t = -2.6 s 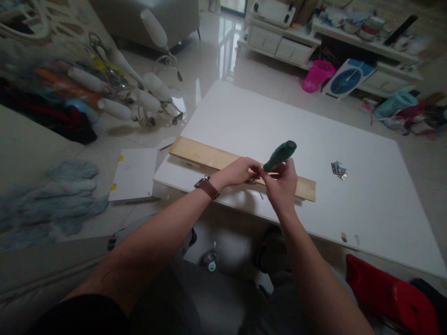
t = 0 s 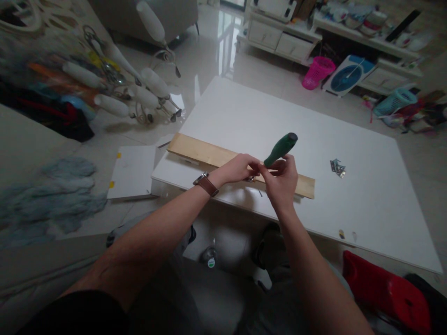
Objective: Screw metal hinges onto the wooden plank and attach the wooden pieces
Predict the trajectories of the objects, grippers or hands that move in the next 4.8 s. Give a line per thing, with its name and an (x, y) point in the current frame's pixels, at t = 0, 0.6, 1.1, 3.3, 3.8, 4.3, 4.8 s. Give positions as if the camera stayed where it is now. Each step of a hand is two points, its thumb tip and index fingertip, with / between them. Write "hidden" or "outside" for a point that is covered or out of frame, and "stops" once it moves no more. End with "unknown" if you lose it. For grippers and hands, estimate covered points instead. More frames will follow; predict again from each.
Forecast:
green-handled screwdriver: (277, 152) (277, 151) (279, 153) (285, 156) (294, 156) stops
right hand: (260, 164)/(273, 158) (260, 165)/(273, 157) (259, 163)/(273, 160) (269, 164)/(276, 157) (274, 163)/(286, 154) stops

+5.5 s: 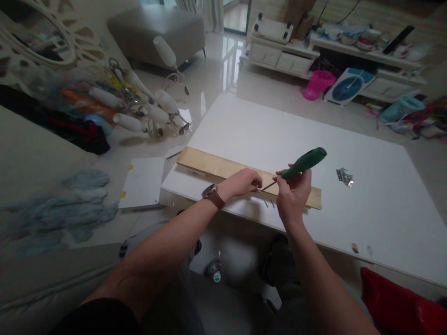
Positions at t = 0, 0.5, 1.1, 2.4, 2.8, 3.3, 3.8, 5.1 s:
green-handled screwdriver: (298, 167) (298, 167) (299, 172) (281, 178) (272, 181) (269, 183) (269, 183) (278, 216)
left hand: (256, 188)/(260, 191) (257, 188)/(258, 190) (258, 188)/(258, 190) (257, 189)/(257, 190) (256, 187)/(261, 190) (258, 188)/(259, 190) (259, 188)/(259, 190) (245, 185)/(254, 182)
right hand: (277, 176)/(288, 167) (278, 177)/(289, 171) (279, 182)/(286, 174) (270, 178)/(273, 182) (262, 183)/(264, 186) (261, 187)/(261, 188) (261, 187)/(261, 188) (280, 215)/(271, 213)

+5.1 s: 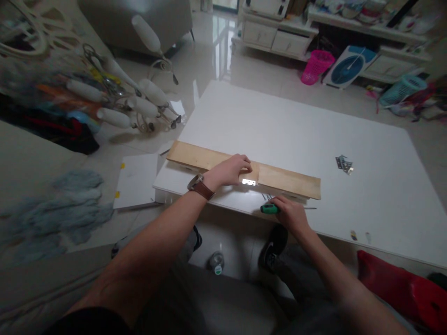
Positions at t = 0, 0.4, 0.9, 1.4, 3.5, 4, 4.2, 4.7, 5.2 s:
green-handled screwdriver: (277, 208) (287, 199) (299, 157) (282, 158) (268, 163) (270, 162) (270, 161) (270, 157) (270, 157)
right hand: (279, 207)/(269, 206) (276, 194)/(281, 200) (289, 160)/(298, 159) (271, 161)/(277, 160) (256, 169)/(269, 157) (255, 170)/(272, 154) (257, 168)/(274, 153) (261, 166)/(272, 149) (258, 167)/(270, 146)

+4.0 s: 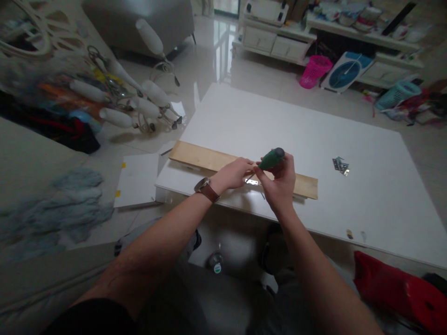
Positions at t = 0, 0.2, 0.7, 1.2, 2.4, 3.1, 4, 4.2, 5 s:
green-handled screwdriver: (269, 162) (269, 161) (269, 157) (269, 157) (267, 158) (267, 155) stops
right hand: (255, 169)/(270, 154) (257, 167)/(272, 154) (260, 166)/(271, 150) (257, 166)/(269, 147) (252, 168)/(263, 162) stops

